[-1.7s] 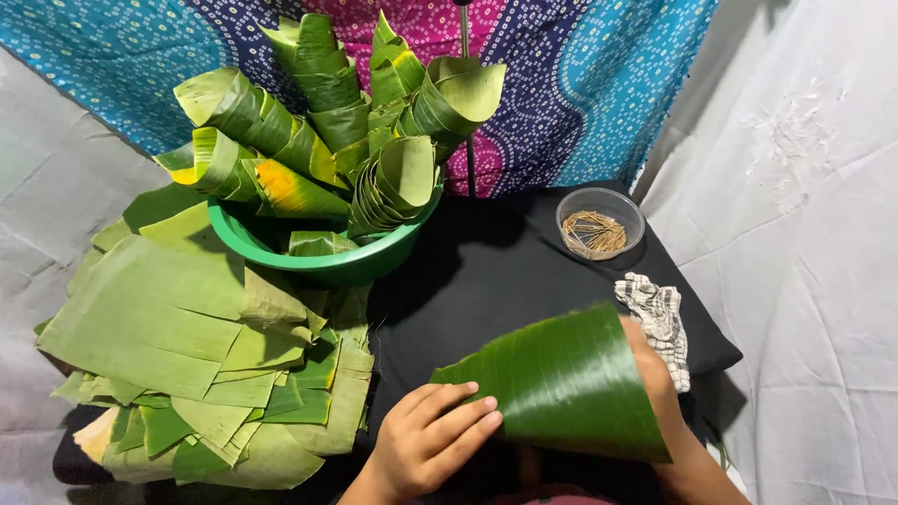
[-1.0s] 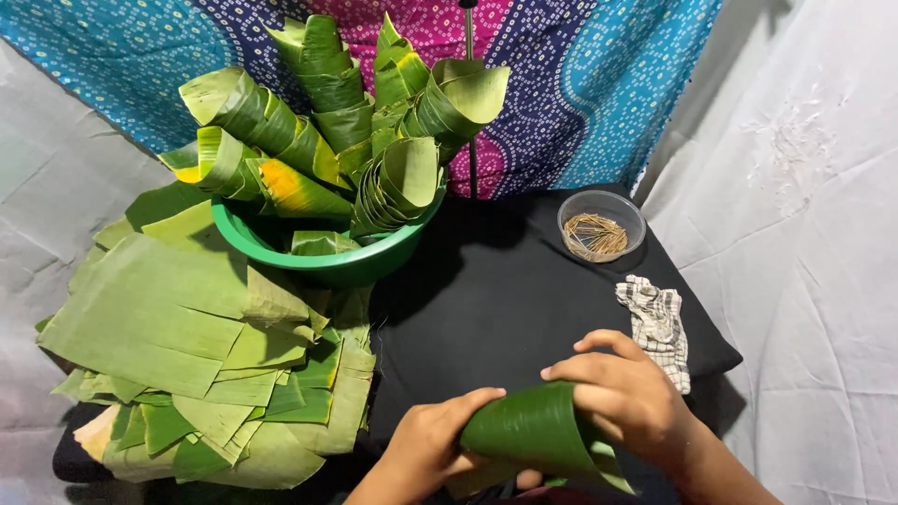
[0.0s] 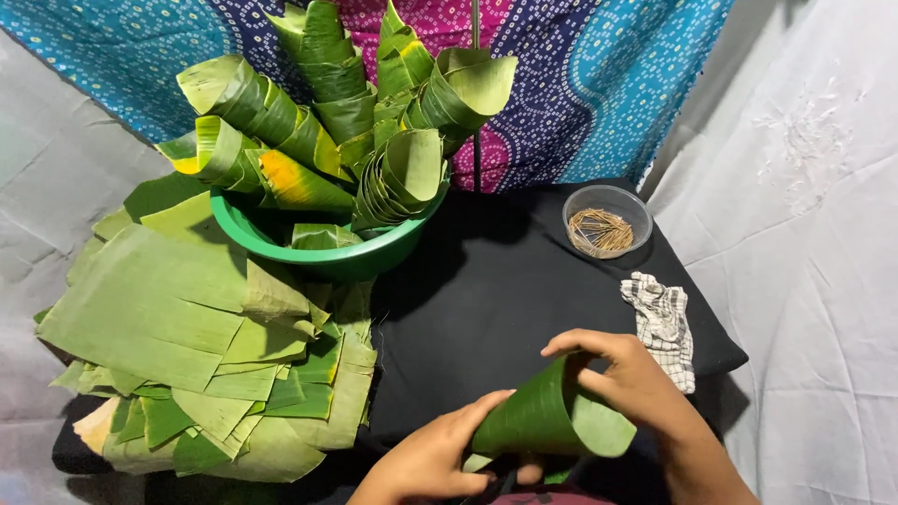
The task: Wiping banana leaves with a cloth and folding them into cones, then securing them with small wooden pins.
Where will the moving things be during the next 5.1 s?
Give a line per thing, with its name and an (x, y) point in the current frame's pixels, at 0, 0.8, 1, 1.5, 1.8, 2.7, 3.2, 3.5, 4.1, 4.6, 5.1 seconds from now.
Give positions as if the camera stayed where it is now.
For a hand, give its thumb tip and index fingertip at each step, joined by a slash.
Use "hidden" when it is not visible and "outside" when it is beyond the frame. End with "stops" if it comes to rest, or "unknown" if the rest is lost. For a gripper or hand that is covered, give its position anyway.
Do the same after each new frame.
green banana leaf: (547, 417) (543, 377) (519, 344) (505, 329) (499, 339) (507, 348) (494, 361) (510, 370) (529, 392) (517, 386) (520, 379)
left hand: (480, 488)/(515, 397) (464, 408)/(504, 393) (460, 393)/(484, 369) (456, 371)/(481, 359) (480, 439)/(485, 373) (506, 415)/(460, 342) (449, 399)/(452, 351) (460, 410)/(460, 378) (453, 386)/(463, 360) (476, 435)/(480, 381) (466, 421)/(469, 373)
right hand: (590, 382)/(552, 354) (576, 347)/(572, 307) (590, 305)/(577, 282) (552, 344)/(575, 282) (549, 365)/(546, 352) (540, 371)/(514, 373) (547, 359)/(511, 346) (552, 374)/(532, 338) (569, 355)/(564, 339) (561, 342)/(570, 305) (566, 359)/(543, 329)

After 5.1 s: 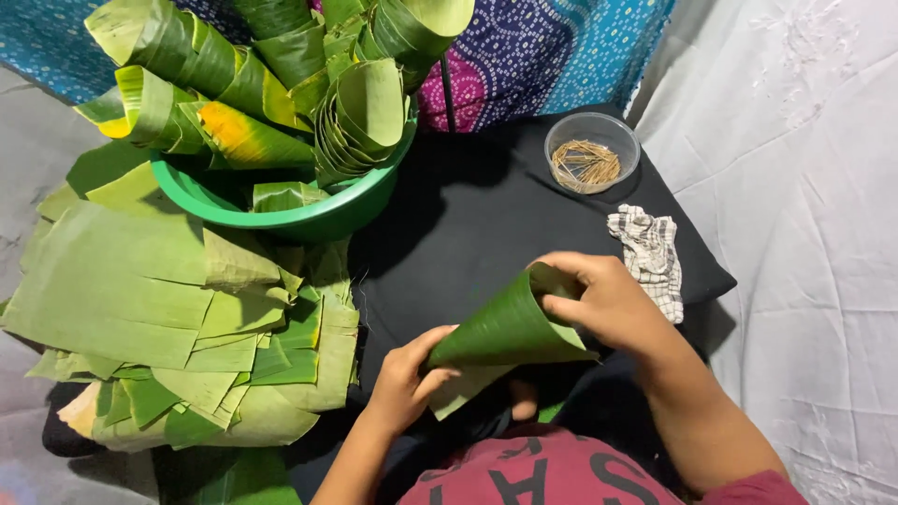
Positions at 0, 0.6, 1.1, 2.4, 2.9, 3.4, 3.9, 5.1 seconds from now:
green banana leaf: (508, 332) (473, 264) (497, 243) (493, 200) (496, 196) (493, 194) (491, 196) (496, 256)
left hand: (455, 377)/(455, 329) (431, 314)/(456, 316) (466, 310)/(477, 277) (502, 278)/(492, 261) (507, 270)/(495, 255) (500, 269)/(491, 254) (499, 267)/(489, 253) (501, 273)/(494, 265)
right hand: (555, 309)/(530, 279) (545, 249)/(541, 220) (478, 309)/(488, 289) (594, 182)/(589, 181) (579, 165)/(576, 155) (565, 160)/(563, 160) (571, 163)/(571, 161) (525, 268)/(527, 271)

